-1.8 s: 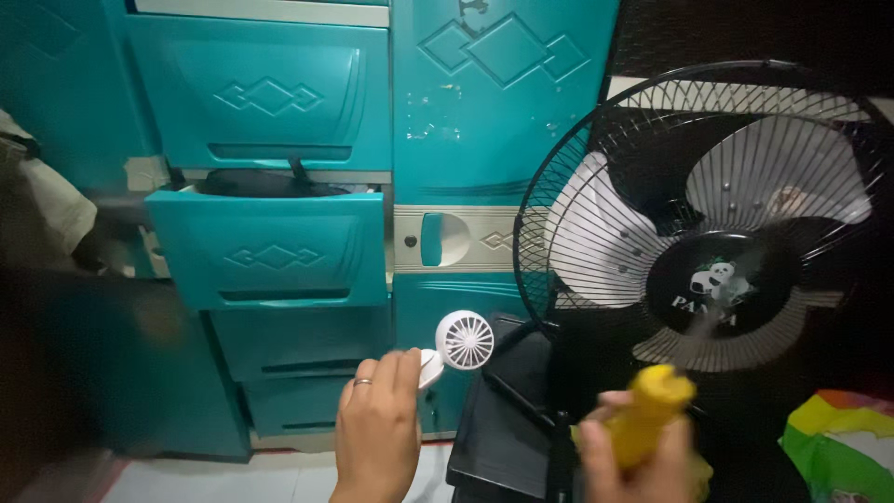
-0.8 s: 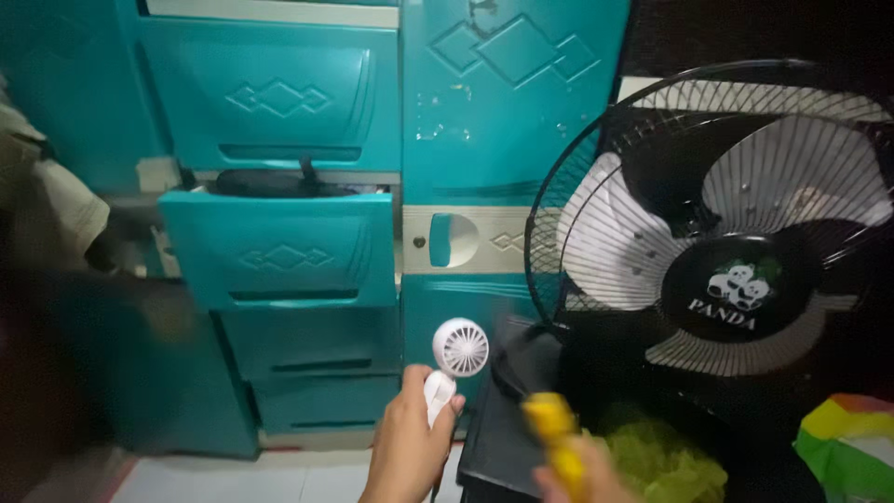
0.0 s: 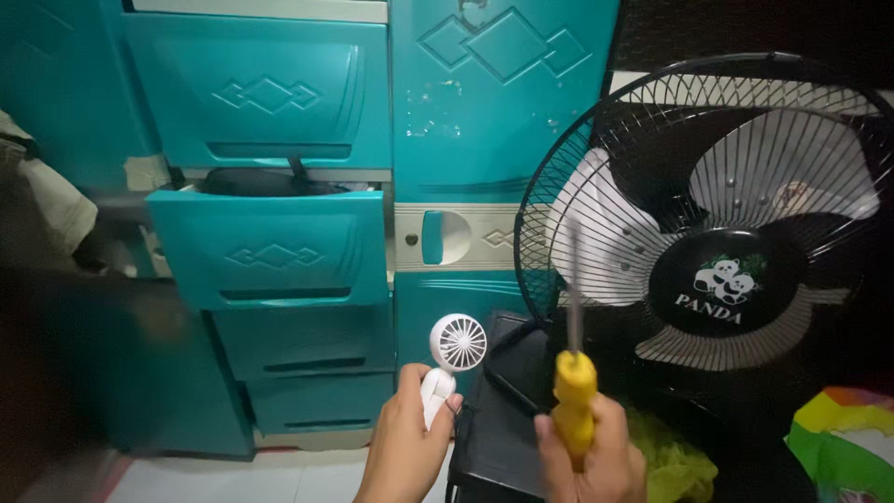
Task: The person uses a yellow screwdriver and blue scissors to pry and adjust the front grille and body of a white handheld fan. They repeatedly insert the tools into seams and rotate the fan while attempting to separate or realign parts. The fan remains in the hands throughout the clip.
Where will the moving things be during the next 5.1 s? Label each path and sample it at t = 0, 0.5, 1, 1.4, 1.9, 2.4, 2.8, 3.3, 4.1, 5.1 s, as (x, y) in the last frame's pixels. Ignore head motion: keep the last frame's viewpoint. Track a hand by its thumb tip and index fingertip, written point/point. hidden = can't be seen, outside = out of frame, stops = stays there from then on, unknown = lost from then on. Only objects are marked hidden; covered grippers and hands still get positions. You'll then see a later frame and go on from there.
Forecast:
white handheld fan: (447, 367) (442, 362) (433, 365) (430, 365) (442, 368) (406, 370) (413, 362) (407, 385) (410, 374) (410, 374)
yellow screwdriver: (574, 374) (545, 370) (554, 437) (555, 436) (549, 439) (597, 426) (559, 438) (543, 443) stops
left hand: (455, 397)/(434, 384) (446, 389)/(430, 369) (437, 394)/(424, 362) (435, 393)/(421, 362) (442, 401)/(427, 364) (408, 405)/(420, 368) (411, 377)/(417, 371) (393, 385)/(422, 386) (405, 376)/(424, 386) (397, 369)/(431, 379)
right hand: (532, 415)/(565, 385) (532, 428)/(559, 384) (588, 493)/(577, 447) (585, 497)/(563, 443) (580, 487)/(571, 441) (638, 479)/(632, 444) (598, 497)/(595, 456) (577, 497)/(576, 454) outside/(582, 460) (586, 502)/(582, 458)

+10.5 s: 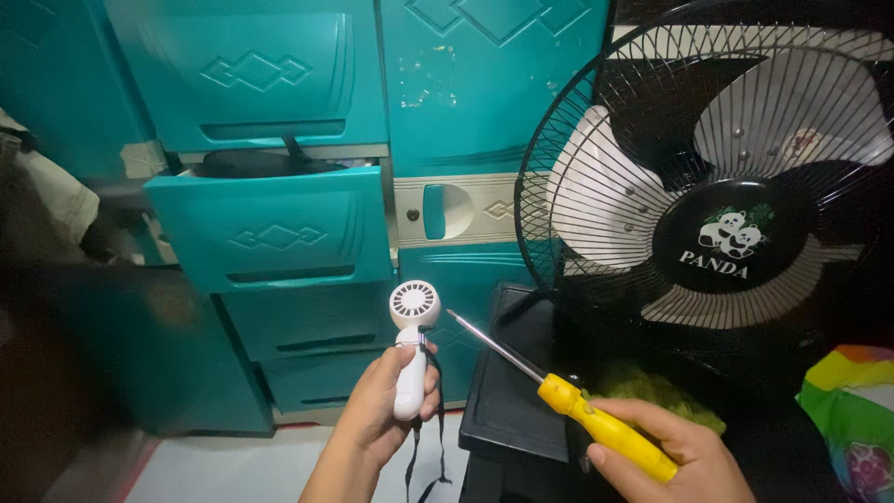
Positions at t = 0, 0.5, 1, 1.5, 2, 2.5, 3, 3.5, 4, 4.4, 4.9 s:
white handheld fan: (411, 342) (418, 345) (446, 342) (460, 352) (453, 345) (450, 344) (399, 349) (410, 354) (393, 333) (363, 333) (376, 330)
yellow screwdriver: (562, 395) (565, 393) (572, 365) (527, 368) (565, 355) (572, 352) (526, 408) stops
left hand: (408, 347)/(430, 352) (392, 334)/(438, 354) (453, 366)/(431, 340) (461, 384)/(450, 348) (455, 379)/(445, 350) (449, 379)/(438, 350) (374, 343)/(411, 350) (391, 358)/(427, 353) (385, 333)/(417, 326) (348, 330)/(379, 318) (374, 333)/(393, 337)
right hand: (595, 457)/(591, 411) (600, 456)/(600, 412) (593, 431)/(605, 380) (533, 414)/(556, 378) (564, 413)/(586, 376) (566, 407)/(585, 379) (534, 449)/(544, 418) (484, 433)/(497, 387) (542, 400)/(536, 394) (704, 409)/(699, 401) (707, 475)/(669, 463)

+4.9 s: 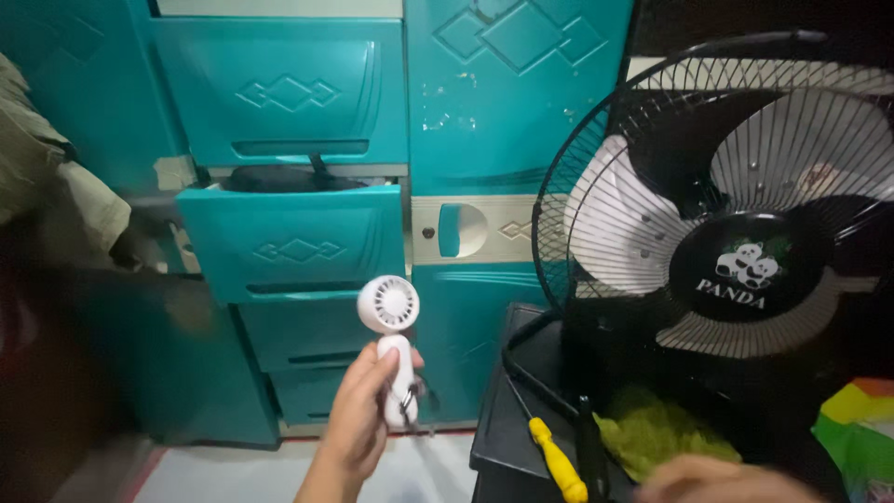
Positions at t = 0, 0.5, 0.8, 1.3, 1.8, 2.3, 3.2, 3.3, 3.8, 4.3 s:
white handheld fan: (393, 345) (472, 365) (487, 353) (492, 360) (514, 366) (509, 344) (491, 329) (478, 327) (494, 326) (494, 334)
left hand: (391, 348)/(409, 352) (452, 352)/(480, 359) (464, 342)/(495, 363) (471, 350)/(503, 367) (495, 359)/(526, 377) (523, 395)/(508, 364) (468, 357)/(493, 359) (469, 357)/(480, 342) (504, 373)/(480, 356) (487, 355)/(493, 347)
right hand: outside/(683, 491) (488, 345)/(495, 276) (487, 324)/(496, 288) (495, 323)/(495, 285) (525, 291)/(505, 294) (540, 311)/(530, 267) (533, 313)/(556, 261) (519, 327)/(534, 300) (506, 349)/(494, 319) (506, 345)/(493, 329)

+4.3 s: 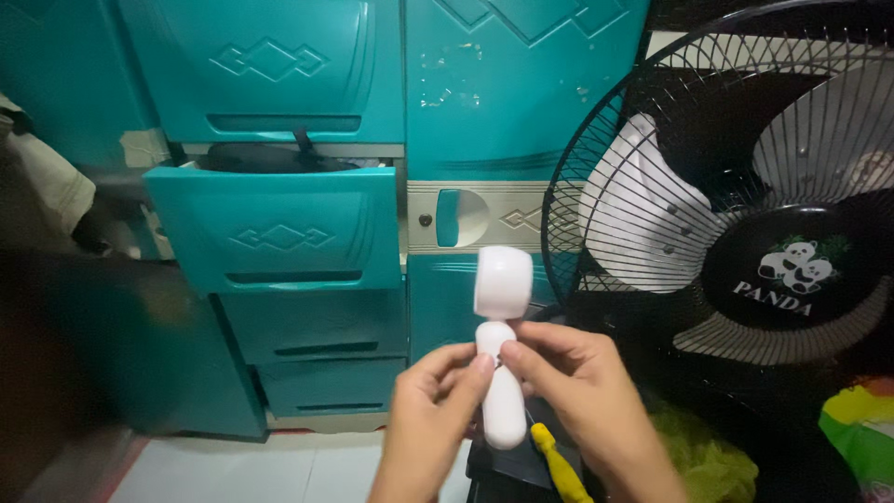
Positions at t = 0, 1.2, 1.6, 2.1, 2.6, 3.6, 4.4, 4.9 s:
white handheld fan: (499, 337) (508, 365) (526, 358) (526, 366) (530, 364) (520, 394) (519, 381) (533, 364)
left hand: (491, 362)/(497, 350) (502, 406)/(490, 356) (524, 405)/(507, 352) (522, 413)/(502, 358) (529, 415)/(503, 357) (479, 373)/(501, 390) (512, 411)/(462, 362) (511, 419)/(516, 417)
right hand: (513, 351)/(498, 331) (506, 353)/(519, 312) (569, 305)/(530, 316) (565, 314)/(533, 310) (573, 317)/(548, 313) (544, 405)/(549, 358) (523, 383)/(529, 355) (536, 368)/(548, 340)

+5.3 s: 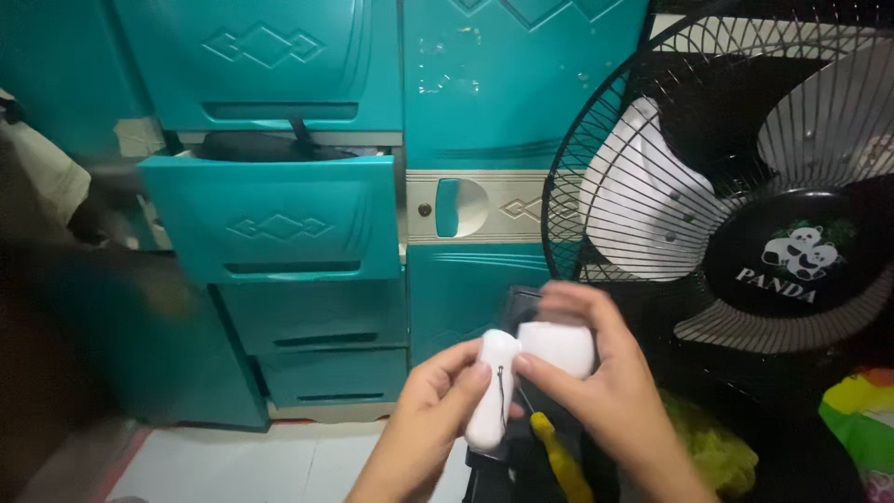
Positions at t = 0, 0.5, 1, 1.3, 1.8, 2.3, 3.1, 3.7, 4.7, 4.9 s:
white handheld fan: (514, 363) (499, 360) (497, 358) (499, 352) (513, 353) (493, 357) (495, 349) (505, 350) (498, 348) (496, 346)
left hand: (486, 363)/(506, 344) (486, 362)/(487, 339) (483, 364)/(482, 348) (502, 366)/(490, 342) (519, 365)/(503, 344) (491, 361)/(479, 346) (497, 351)/(482, 333) (503, 351)/(497, 332) (484, 346)/(484, 329) (477, 347)/(479, 332)
right hand: (523, 356)/(552, 298) (516, 373)/(526, 362) (515, 381)/(516, 357) (518, 378)/(532, 364) (523, 374)/(546, 368) (534, 378)/(532, 360) (518, 363)/(520, 346) (563, 328)/(574, 322) (531, 378)/(533, 355) (523, 375)/(524, 352)

